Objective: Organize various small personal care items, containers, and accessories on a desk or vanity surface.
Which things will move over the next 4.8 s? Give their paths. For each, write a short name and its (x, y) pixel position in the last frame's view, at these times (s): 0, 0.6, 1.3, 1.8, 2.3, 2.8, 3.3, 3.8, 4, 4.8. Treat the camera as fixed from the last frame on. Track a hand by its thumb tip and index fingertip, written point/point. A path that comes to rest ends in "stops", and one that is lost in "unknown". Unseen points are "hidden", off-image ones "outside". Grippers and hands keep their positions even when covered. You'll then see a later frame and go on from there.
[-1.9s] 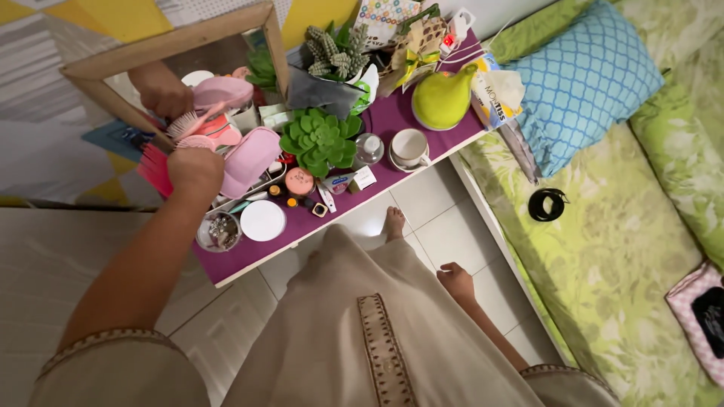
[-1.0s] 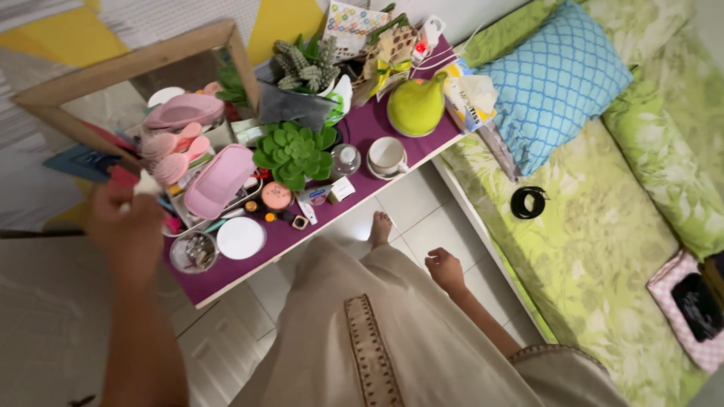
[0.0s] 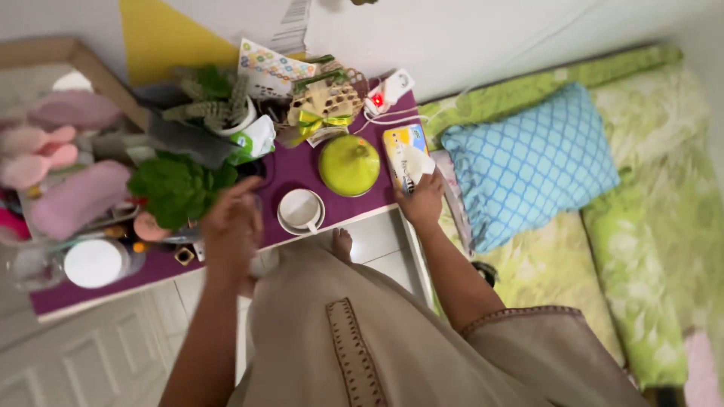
gray translucent pouch: (190, 140) (190, 140) (190, 140) (190, 140) (190, 140) (190, 140) (190, 140) (171, 135) (168, 138) (280, 155)
left hand: (246, 198)/(254, 185) (333, 236)/(323, 244) (305, 242)/(299, 243) (333, 235)/(319, 235) (288, 231)/(282, 227) (266, 247)/(275, 245) (216, 254)/(220, 221) (128, 285)/(132, 310) (112, 295)/(113, 321) (176, 239)/(187, 247)
right hand: (394, 191)/(428, 167) (346, 200)/(387, 147) (408, 125)/(401, 113) (411, 117)/(410, 110) (328, 216)/(330, 200) (308, 212)/(306, 203) (308, 209)/(314, 215) (205, 153)/(212, 139) (200, 144)/(202, 137) (286, 135)/(288, 129)

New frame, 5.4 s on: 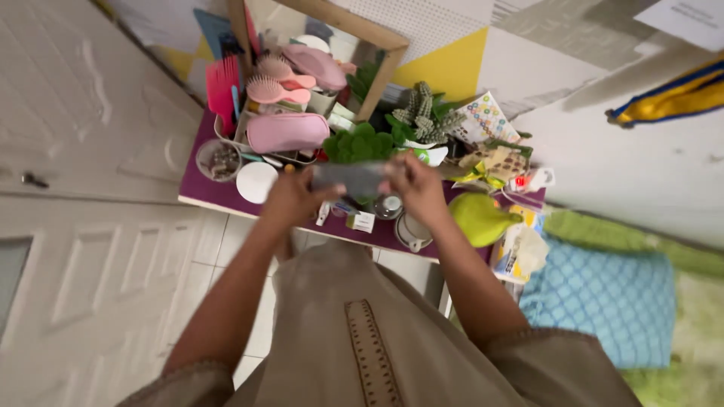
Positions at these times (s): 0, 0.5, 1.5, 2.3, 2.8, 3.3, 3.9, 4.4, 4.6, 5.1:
gray translucent pouch: (350, 180) (340, 119) stops
white packet with colorful pattern: (484, 120) (484, 120) (495, 118) (524, 134) (494, 151) (477, 167) (473, 144) (477, 148) stops
green and white sachet: (428, 156) (428, 156) (428, 156) (428, 156) (428, 156) (428, 156) (428, 156) (402, 166) (414, 159) (483, 229)
left hand: (338, 191)/(329, 184) (311, 106)/(297, 93) (476, 128)/(467, 129) (496, 183)/(483, 158) (495, 183)/(500, 177) (489, 192)/(494, 186) (470, 179)/(467, 170) (391, 151)/(386, 149) (392, 155)/(384, 145) (471, 236)/(476, 219)
right hand: (386, 171)/(386, 166) (376, 109)/(387, 111) (540, 124)/(547, 112) (566, 149)/(564, 150) (545, 171)/(558, 161) (526, 185)/(524, 181) (519, 149)/(519, 151) (422, 180)/(422, 160) (445, 170)/(451, 164) (501, 223)/(502, 206)

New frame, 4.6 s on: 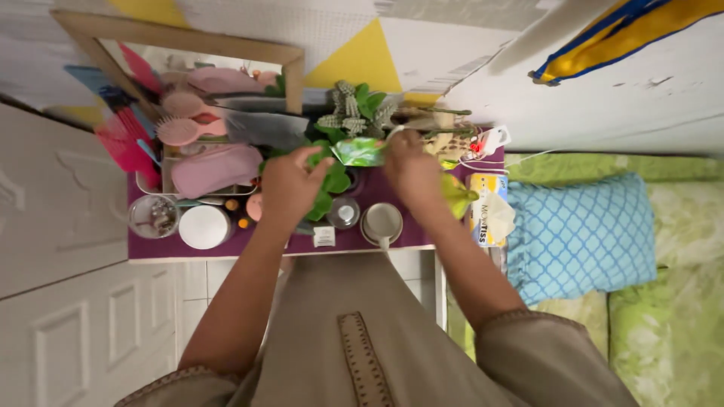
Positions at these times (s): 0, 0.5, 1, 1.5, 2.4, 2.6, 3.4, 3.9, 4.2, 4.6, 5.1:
green and white sachet: (361, 150) (450, 207) (477, 123) hidden hidden hidden hidden hidden hidden hidden hidden
left hand: (329, 160)/(319, 151) (434, 221)/(437, 201) (416, 178)/(401, 191) (306, 210)/(310, 232) (242, 250)/(240, 266) (236, 253)/(234, 270) (285, 258)/(274, 255) (308, 275)/(297, 261) (321, 279)/(312, 275) (383, 264)/(369, 267) (472, 212)/(456, 210)
right hand: (393, 156)/(397, 148) (460, 202)/(458, 182) (489, 127)/(494, 112) (496, 125)/(491, 120) (366, 179)/(360, 167) (374, 184)/(367, 176) (296, 277)/(303, 250) (374, 259)/(396, 250) (396, 255)/(415, 242) (441, 319)/(454, 298) (511, 305)/(545, 289)

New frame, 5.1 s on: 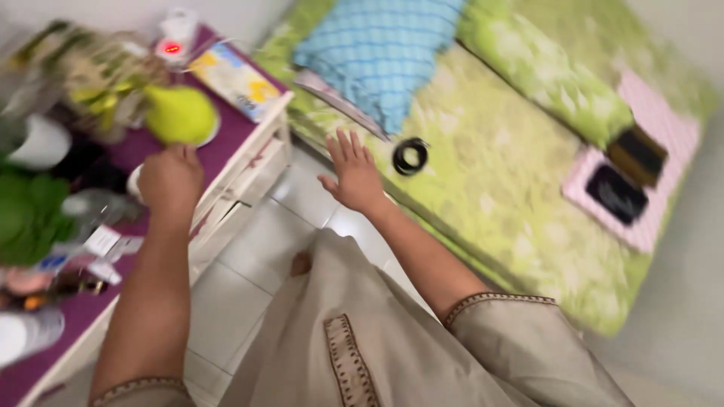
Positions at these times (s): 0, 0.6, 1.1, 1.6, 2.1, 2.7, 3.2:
coiled black belt: (409, 156) (409, 156) (416, 160) (387, 177) (307, 190) (306, 140) (246, 163)
left hand: (196, 145)/(187, 156) (340, 222)/(330, 228) (358, 221)/(346, 216) (389, 188)/(367, 166) (294, 194)/(284, 174) (305, 168)/(282, 163) (261, 180)/(269, 181)
right hand: (323, 180)/(333, 139) (431, 194)/(442, 171) (417, 149)/(414, 133) (395, 166)/(393, 153) (420, 119)/(429, 107) (320, 142)/(303, 123) (269, 142)/(248, 104)

